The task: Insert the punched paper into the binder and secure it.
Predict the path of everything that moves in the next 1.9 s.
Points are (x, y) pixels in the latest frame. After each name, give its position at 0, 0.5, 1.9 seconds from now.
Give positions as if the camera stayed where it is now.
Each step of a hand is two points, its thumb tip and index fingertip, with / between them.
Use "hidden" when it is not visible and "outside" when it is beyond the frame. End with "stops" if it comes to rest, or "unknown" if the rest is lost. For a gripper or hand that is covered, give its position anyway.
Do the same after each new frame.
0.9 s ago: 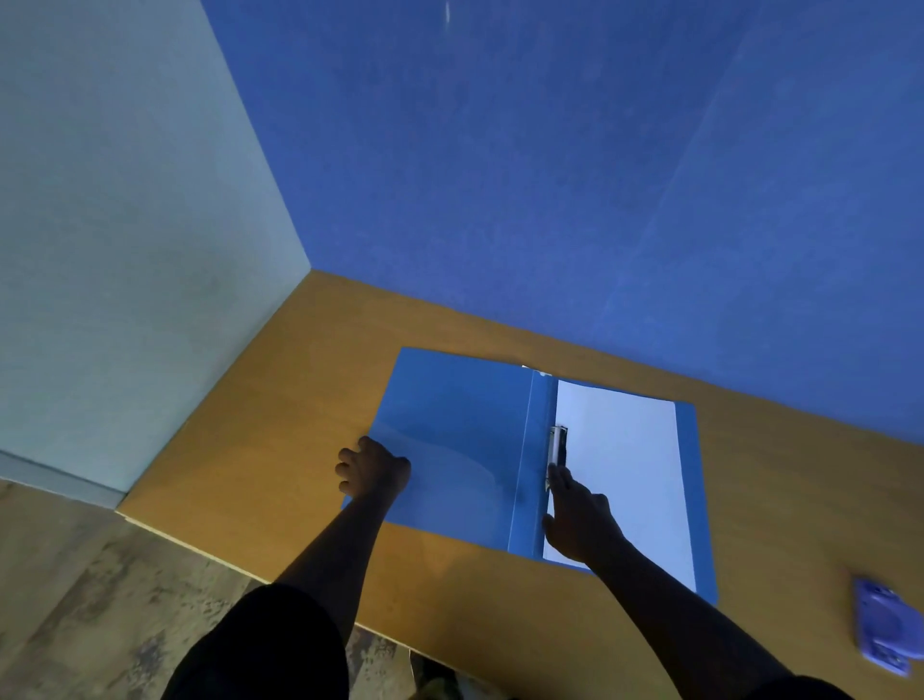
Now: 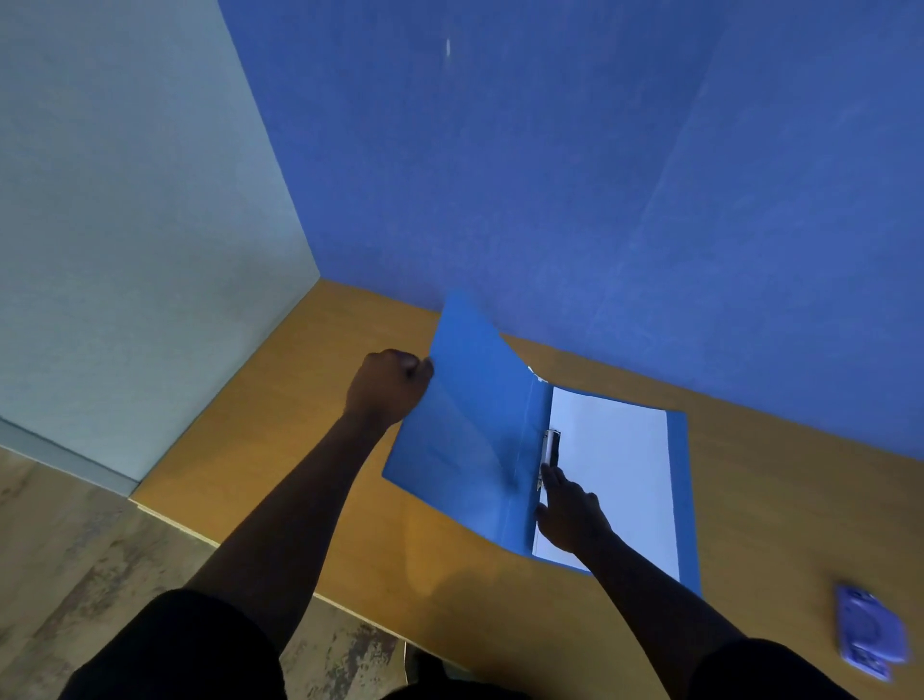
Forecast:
blue binder: (531, 465) (614, 486) (629, 486)
left hand: (429, 355)/(400, 386) (635, 390)/(594, 417) (587, 474)/(556, 435)
right hand: (539, 502)/(545, 463) (643, 409)/(620, 416) (704, 504)/(705, 515)

